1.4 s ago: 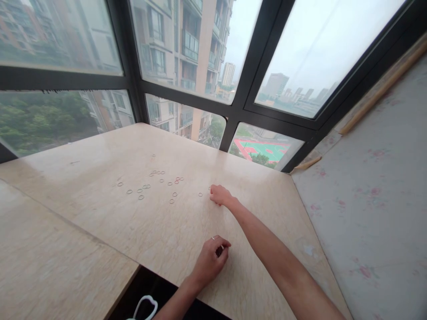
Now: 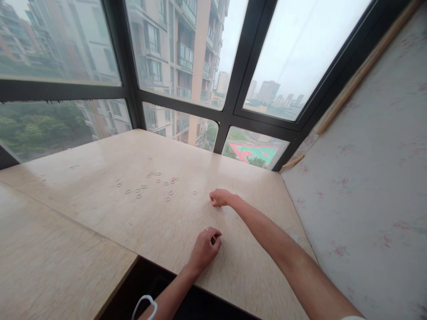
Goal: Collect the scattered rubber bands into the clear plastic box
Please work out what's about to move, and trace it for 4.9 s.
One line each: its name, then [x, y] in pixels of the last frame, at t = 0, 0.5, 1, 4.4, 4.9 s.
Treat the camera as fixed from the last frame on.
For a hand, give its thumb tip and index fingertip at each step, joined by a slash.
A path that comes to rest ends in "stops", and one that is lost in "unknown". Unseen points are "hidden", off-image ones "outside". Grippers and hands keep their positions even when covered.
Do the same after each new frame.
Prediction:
yellow rubber band: [211, 200] [224, 198] [287, 226] hidden hidden
yellow rubber band: [159, 174] [159, 174] [159, 174] [185, 176] [270, 216]
left hand: [217, 238]/[221, 238] [217, 236]/[221, 236] [220, 235]/[220, 234] [184, 177]/[185, 178] [268, 216]/[270, 218]
right hand: [210, 204]/[212, 202] [225, 202]/[225, 202] [286, 225]/[286, 230] [261, 270]/[253, 269] [264, 269]/[256, 268]

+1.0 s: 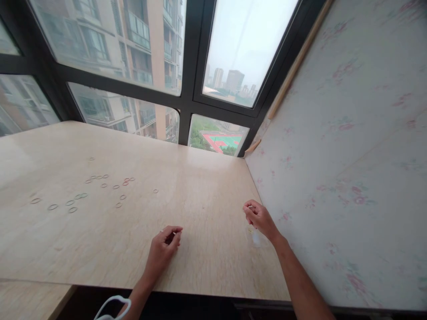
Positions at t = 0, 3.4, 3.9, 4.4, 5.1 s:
yellow rubber band: [105, 176] [138, 176] [231, 201] [256, 221] [255, 228]
left hand: [181, 233]/[182, 231] [137, 177]/[138, 177] [229, 202]/[230, 204] [254, 220]/[256, 224] [245, 223]/[246, 227]
right hand: [244, 207]/[244, 211] [225, 254]/[219, 254] [227, 253]/[221, 253] stops

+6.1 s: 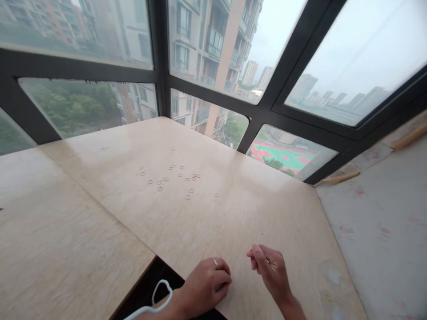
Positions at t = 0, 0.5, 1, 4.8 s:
left hand: [225, 285]/[233, 290] [225, 288]/[228, 289] [234, 287]/[226, 288] [159, 181]/[163, 180]
right hand: [254, 247]/[248, 262] [183, 195]/[177, 201] [169, 183]/[167, 180] unknown

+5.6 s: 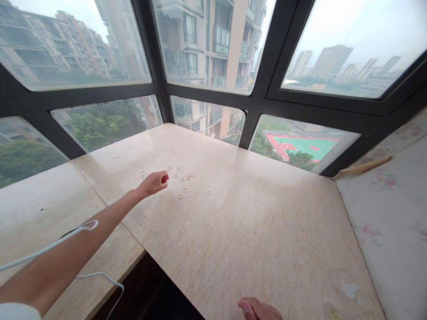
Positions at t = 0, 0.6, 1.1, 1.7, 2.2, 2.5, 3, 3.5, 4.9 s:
green rubber band: [167, 180] [274, 229] outside outside hidden hidden hidden hidden hidden
green rubber band: [161, 180] [161, 180] [161, 180] [161, 180] [161, 180] [161, 180] [161, 180] [162, 185] [344, 307]
left hand: [165, 184]/[167, 182] [269, 226]/[269, 226] outside [303, 278]/[308, 283] [219, 255]/[223, 260] [214, 264]/[220, 267] [218, 277]/[219, 282] [215, 271]/[211, 273] [220, 264]/[223, 266]

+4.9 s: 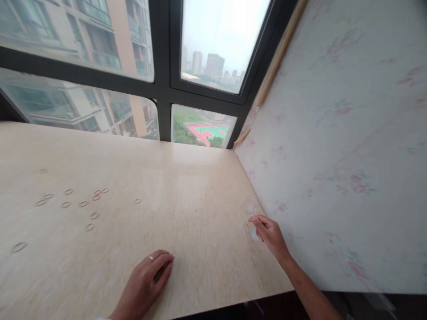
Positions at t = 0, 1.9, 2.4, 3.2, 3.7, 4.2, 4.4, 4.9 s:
green rubber band: hidden [15, 252] [23, 245] [107, 218] [224, 205] [261, 224] stops
left hand: [171, 263]/[174, 262] [6, 260]/[15, 245] [16, 252]/[28, 244] [105, 223]/[108, 220] [224, 206]/[223, 206] [259, 224]/[261, 227] [259, 223]/[260, 223] [227, 221]/[229, 223]

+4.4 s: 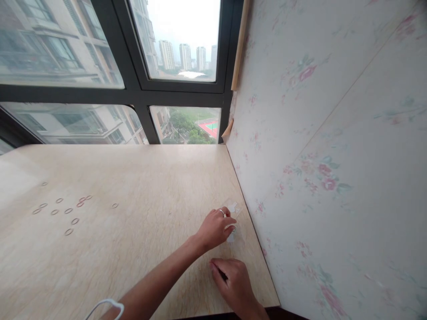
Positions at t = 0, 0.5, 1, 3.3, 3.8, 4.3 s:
dark green rubber band: [37, 211] [37, 211] [37, 211] [37, 211] [35, 218] [37, 225]
left hand: [233, 227]/[236, 226] [193, 225]/[197, 227] [127, 289]/[134, 292] unknown
right hand: [213, 263]/[212, 275] [213, 263]/[209, 266] [140, 270]/[139, 276] [43, 215]/[39, 217] [36, 222]/[33, 224] [43, 233]/[25, 232]

